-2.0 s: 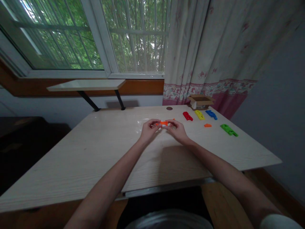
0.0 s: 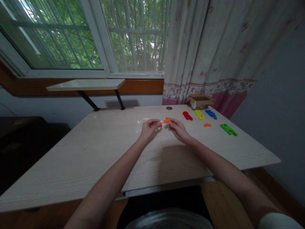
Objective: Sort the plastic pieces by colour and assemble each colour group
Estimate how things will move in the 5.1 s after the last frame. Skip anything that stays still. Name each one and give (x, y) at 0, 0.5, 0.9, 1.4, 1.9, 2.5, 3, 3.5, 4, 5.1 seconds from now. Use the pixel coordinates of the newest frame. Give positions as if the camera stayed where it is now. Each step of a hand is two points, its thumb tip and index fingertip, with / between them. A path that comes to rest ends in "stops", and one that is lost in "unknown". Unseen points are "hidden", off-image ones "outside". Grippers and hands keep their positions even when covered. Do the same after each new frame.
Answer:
right hand: (168, 123)/(165, 119) (170, 121)/(165, 121) (170, 122)/(167, 120) (167, 124)/(167, 119) (166, 126)/(166, 120) stops

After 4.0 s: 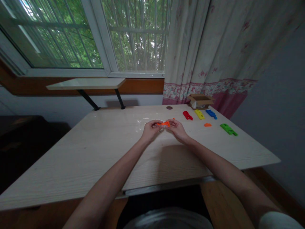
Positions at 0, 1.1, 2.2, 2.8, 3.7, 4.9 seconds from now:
orange plastic piece: (165, 124) (166, 123) (208, 128) stops
left hand: (165, 126)/(163, 124) (165, 127)/(163, 125) (153, 121)/(153, 121) (154, 121)/(154, 121) (155, 121)/(154, 121) (151, 122)/(151, 121)
right hand: (165, 127)/(166, 122) (165, 127)/(166, 121) (213, 129)/(208, 128) (212, 127)/(211, 128) (212, 126)/(211, 126) (162, 125)/(159, 122)

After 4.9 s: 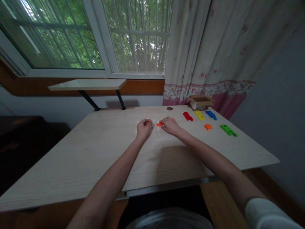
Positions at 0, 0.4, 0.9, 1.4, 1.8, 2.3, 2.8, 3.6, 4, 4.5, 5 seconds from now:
orange plastic piece: (160, 125) (162, 123) (165, 124) (163, 121) (163, 121) (162, 122) (164, 122) stops
left hand: (152, 123)/(152, 122) (155, 122)/(154, 120) (162, 125)/(162, 123) (162, 124)/(161, 121) (162, 125)/(162, 121) (163, 127)/(163, 122) (162, 125)/(161, 121) stops
right hand: (162, 126)/(160, 123) (163, 126)/(162, 122) (169, 122)/(167, 124) stops

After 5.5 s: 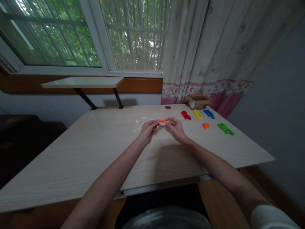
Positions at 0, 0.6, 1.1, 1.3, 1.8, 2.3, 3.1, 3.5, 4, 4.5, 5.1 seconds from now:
orange plastic piece: (163, 120) (163, 120) (163, 121) (163, 121) (163, 122) (163, 122) (163, 122) (188, 128) (211, 132) (209, 130) (208, 129)
right hand: (165, 123)/(165, 121) (164, 124)/(166, 119) (164, 124)/(165, 120) (164, 125)/(165, 120) (163, 125)/(165, 118) (163, 125)/(164, 121) (165, 123)/(164, 122) (189, 125)/(197, 128) (209, 131)/(217, 133) (209, 129)/(215, 132) (209, 129)/(215, 132)

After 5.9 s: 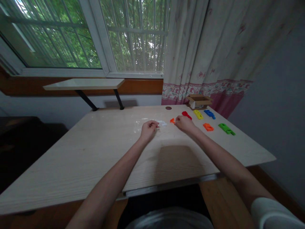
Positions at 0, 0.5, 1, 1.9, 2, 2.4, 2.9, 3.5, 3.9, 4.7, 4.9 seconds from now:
orange plastic piece: (173, 121) (169, 122) (165, 126) (159, 121) (159, 121) (161, 123) (163, 124) (174, 121) (174, 121) (166, 125) (166, 125)
left hand: (159, 123)/(159, 124) (160, 123)/(160, 123) (165, 126)/(164, 123) (158, 122)/(160, 118) (158, 121)/(160, 118) (160, 123)/(161, 120) (163, 124)/(162, 121) (162, 124)/(162, 121) (162, 124)/(162, 121) (164, 126)/(164, 122) (164, 125)/(164, 123)
right hand: (176, 123)/(177, 121) (171, 122)/(170, 122) (170, 124)/(168, 124) (171, 125)/(168, 123) (171, 125)/(168, 123) (168, 127)/(167, 122) (167, 125)/(168, 123) (173, 122)/(173, 121) (174, 122)/(173, 121) (169, 123)/(168, 125) (169, 123)/(168, 124)

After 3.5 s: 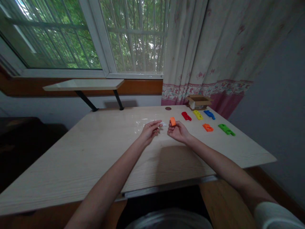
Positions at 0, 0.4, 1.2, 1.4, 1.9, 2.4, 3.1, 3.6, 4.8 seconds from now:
orange plastic piece: (173, 122) (173, 122) (165, 125) (165, 125) (162, 127) (164, 124) stops
right hand: (173, 123)/(172, 122) (173, 123)/(172, 122) (168, 124)/(167, 125) (168, 124)/(168, 125) (166, 126)/(165, 126) (169, 123)/(169, 124) (169, 125)/(168, 125) (168, 126)/(166, 122) (167, 126)/(167, 122)

